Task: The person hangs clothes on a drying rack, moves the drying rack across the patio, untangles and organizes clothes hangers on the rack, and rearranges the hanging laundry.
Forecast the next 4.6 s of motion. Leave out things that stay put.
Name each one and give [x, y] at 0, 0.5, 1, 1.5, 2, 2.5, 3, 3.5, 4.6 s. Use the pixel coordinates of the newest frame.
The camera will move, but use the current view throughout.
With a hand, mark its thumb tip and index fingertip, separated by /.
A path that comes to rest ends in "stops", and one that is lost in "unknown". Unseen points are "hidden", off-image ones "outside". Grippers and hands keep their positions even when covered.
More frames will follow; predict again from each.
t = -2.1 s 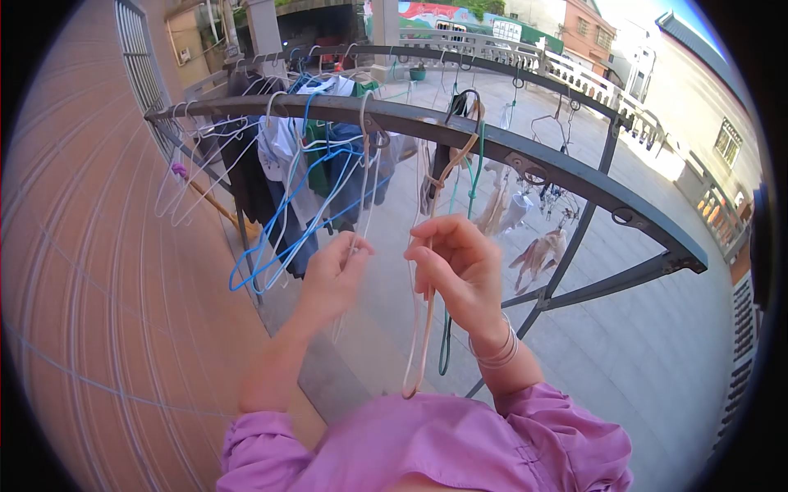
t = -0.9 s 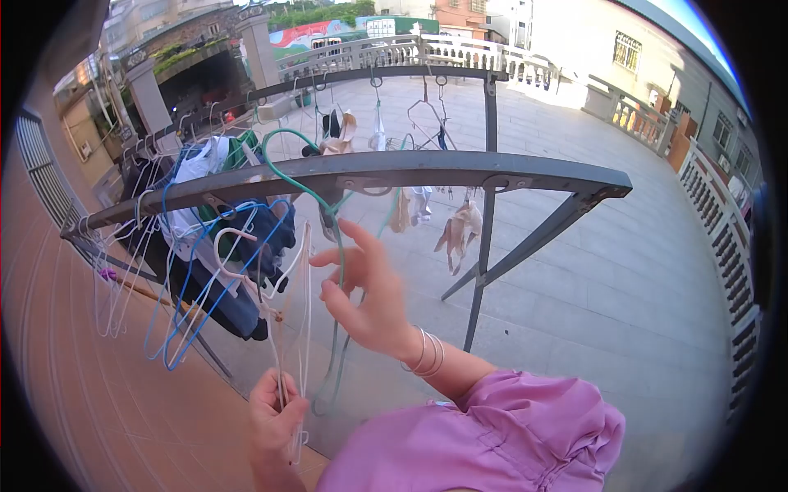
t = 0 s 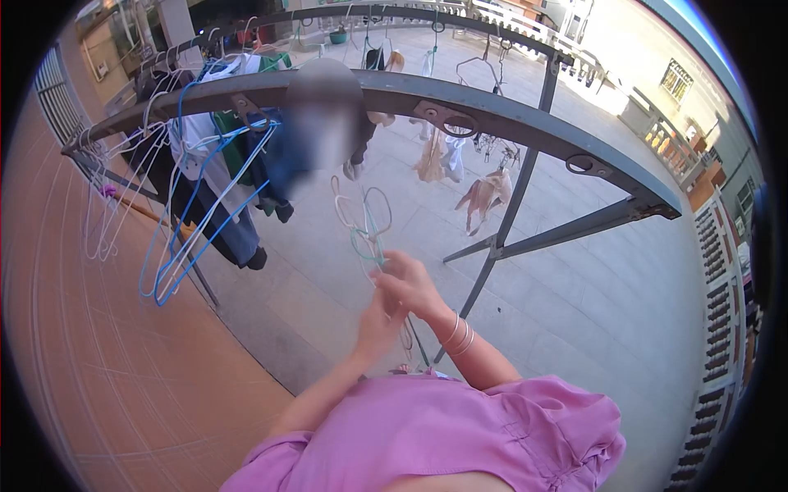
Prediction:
green wire hanger: [379, 264] [392, 311] [386, 318] [390, 317] [390, 315] [376, 301] [395, 287] [397, 292] [420, 238]
pale pink and white hangers: [384, 280] [385, 315] [379, 324] [380, 326] [374, 322] [361, 317] [367, 324] [338, 314] [345, 324]
left hand: [406, 304]/[394, 292] [353, 286]/[349, 263] [344, 292]/[351, 265] [344, 287]/[351, 264] [363, 303]/[359, 297] [359, 297]/[362, 294] [358, 303]/[359, 305] [363, 306]/[358, 302] [353, 313]/[353, 310]
right hand: [379, 276]/[378, 259] [382, 308]/[372, 298] [377, 317]/[369, 311] [381, 318]/[371, 312] [383, 313]/[377, 311] [371, 308]/[376, 301] [389, 288]/[384, 289] [363, 277]/[375, 277] [375, 237]/[384, 237]

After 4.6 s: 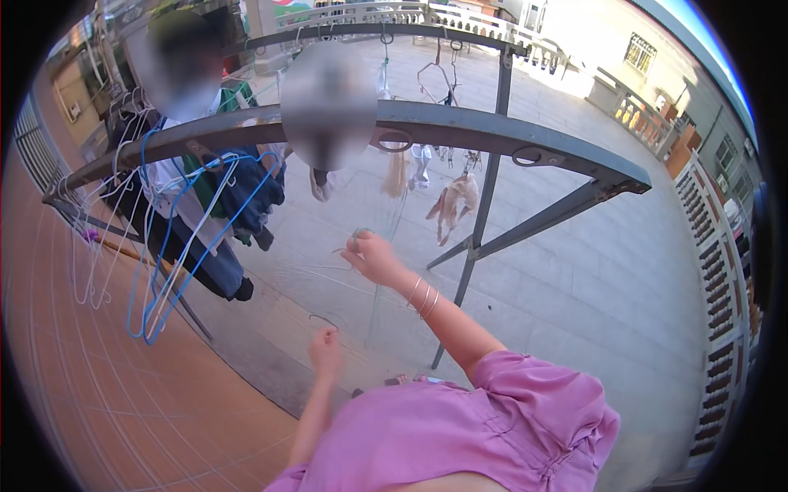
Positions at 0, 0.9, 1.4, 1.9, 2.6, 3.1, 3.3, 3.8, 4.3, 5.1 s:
green wire hanger: [388, 252] [348, 300] [319, 333] [327, 324] [299, 265] [229, 188] [209, 207] [199, 202] [219, 197] [164, 217]
pale pink and white hangers: [330, 344] [320, 346] [316, 353] [317, 341] [290, 286] [217, 208] [205, 225] [201, 215] [223, 211] [171, 224]
bunch of blue and white hangers: [191, 240] [191, 240] [191, 240] [191, 240] [191, 240] [191, 240] [191, 240] [191, 240] [191, 240] [154, 236]
left hand: [336, 332]/[335, 330] [346, 326]/[330, 311] [346, 326]/[304, 304] [348, 324]/[301, 289] [345, 363]/[302, 329] [287, 392]/[262, 381] [279, 398]/[253, 390] [272, 378]/[251, 369] [237, 370]/[216, 359] [149, 255]/[125, 234]
right hand: [342, 257]/[353, 256] [337, 315]/[335, 311] [325, 324]/[313, 306] [344, 336]/[339, 310] [320, 249]/[326, 240] [258, 157]/[256, 144] [231, 163]/[232, 151] [211, 150]/[212, 144] [220, 154]/[210, 143] [178, 180]/[167, 178]

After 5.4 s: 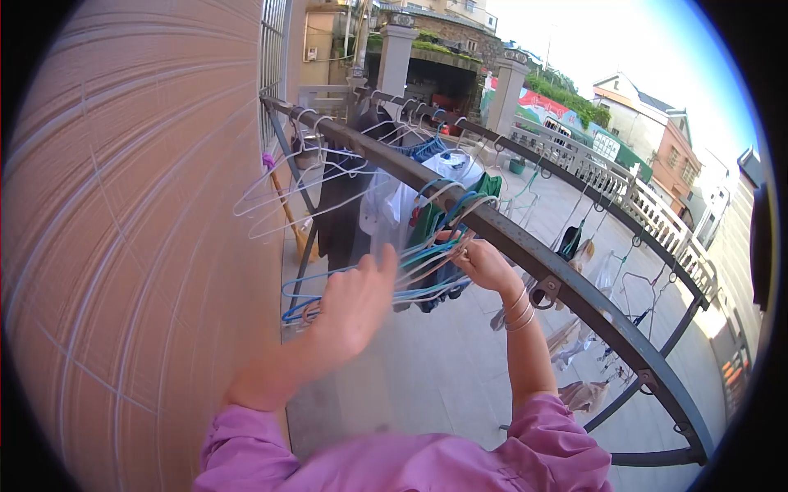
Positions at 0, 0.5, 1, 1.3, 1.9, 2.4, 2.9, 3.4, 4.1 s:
green wire hanger: [425, 264] [444, 276] [417, 266] [393, 241] [346, 216] [346, 207] [332, 193] [307, 171] [268, 165]
pale pink and white hangers: [425, 273] [446, 282] [420, 272] [394, 251] [346, 224] [346, 215] [333, 201] [311, 181] [267, 172]
bunch of blue and white hangers: [400, 264] [413, 269] [401, 261] [377, 240] [334, 217] [335, 207] [322, 195] [298, 176] [261, 166]
pair of white wire hangers: [305, 184] [305, 184] [305, 184] [305, 184] [305, 184] [305, 184] [305, 184] [295, 168] [266, 159]
left hand: [375, 282]/[381, 246] [403, 290]/[402, 257] [387, 285]/[382, 246] [358, 257]/[356, 225] [311, 215]/[310, 211] [318, 204]/[310, 202] [304, 195]/[299, 191] [279, 175]/[275, 172] [264, 163]/[260, 161]
right hand: [452, 255]/[445, 246] [471, 259]/[469, 246] [451, 255]/[449, 253] [418, 234]/[420, 217] [369, 196]/[370, 188] [371, 189]/[368, 180] [359, 183]/[357, 168] [360, 202]/[359, 173] [533, 354]/[533, 354]

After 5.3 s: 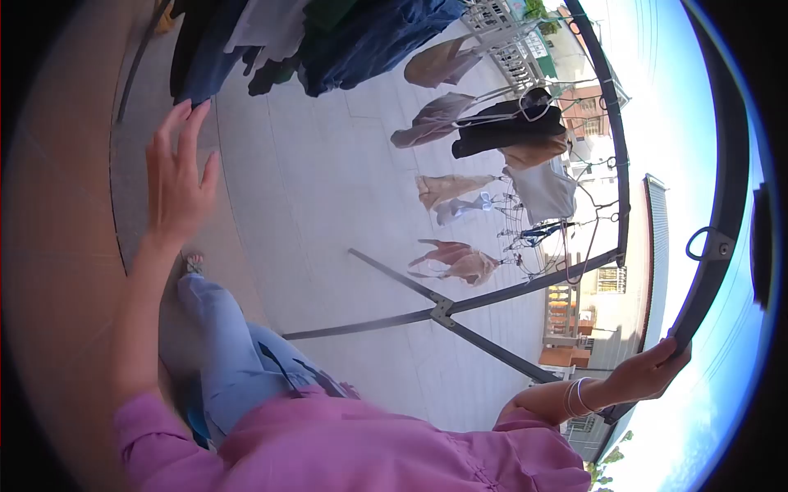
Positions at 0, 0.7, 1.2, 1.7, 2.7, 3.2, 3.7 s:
grey bras on hangers: [437, 92] [437, 92] [437, 92] [437, 92] [463, 126] [469, 107] [469, 107]
left hand: [209, 153]/[207, 107] [336, 119]/[351, 99] outside [574, 13]/[569, 6] [597, 73]/[600, 73] unknown
right hand: [677, 339]/[684, 335] [681, 351]/[679, 342] [690, 352]/[682, 349] [698, 358]/[679, 342] [743, 259]/[736, 289] unknown

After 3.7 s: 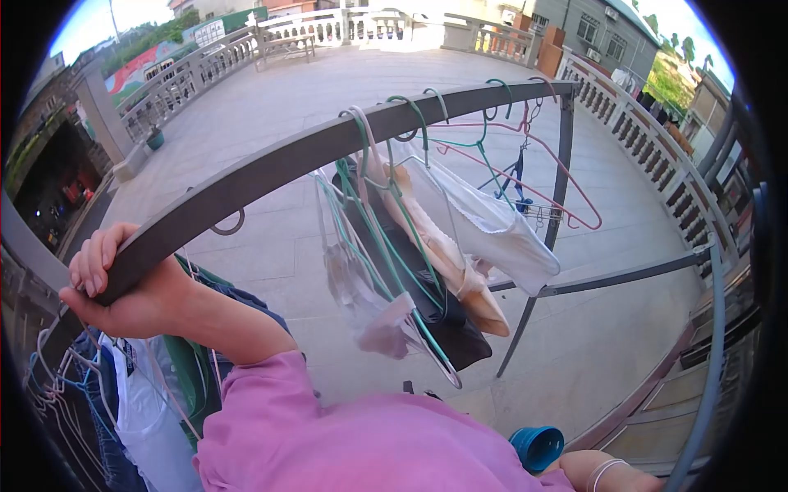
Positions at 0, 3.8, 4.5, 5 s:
green garment and denim shorts on hangers: [203, 363] hidden hidden [360, 397]

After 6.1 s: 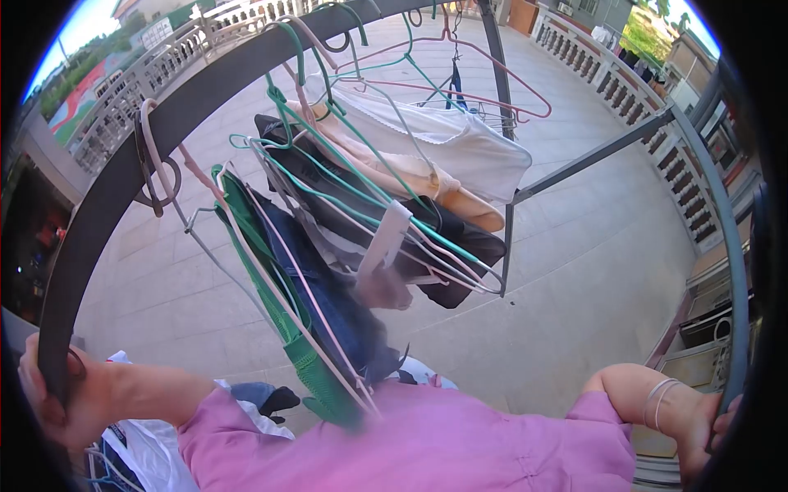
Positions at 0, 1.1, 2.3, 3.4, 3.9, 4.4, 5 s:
grey metal drying rack: [105, 203] [163, 377] [264, 177] [287, 88] [449, 59] [487, 59] [369, 10]
grey bras on hangers: [363, 258] [462, 279] [418, 207] [392, 181] [420, 129] [437, 99] [398, 66]
green garment and denim shorts on hangers: [302, 301] [423, 346] [399, 272] [371, 240] [405, 168] [426, 125] [382, 80]

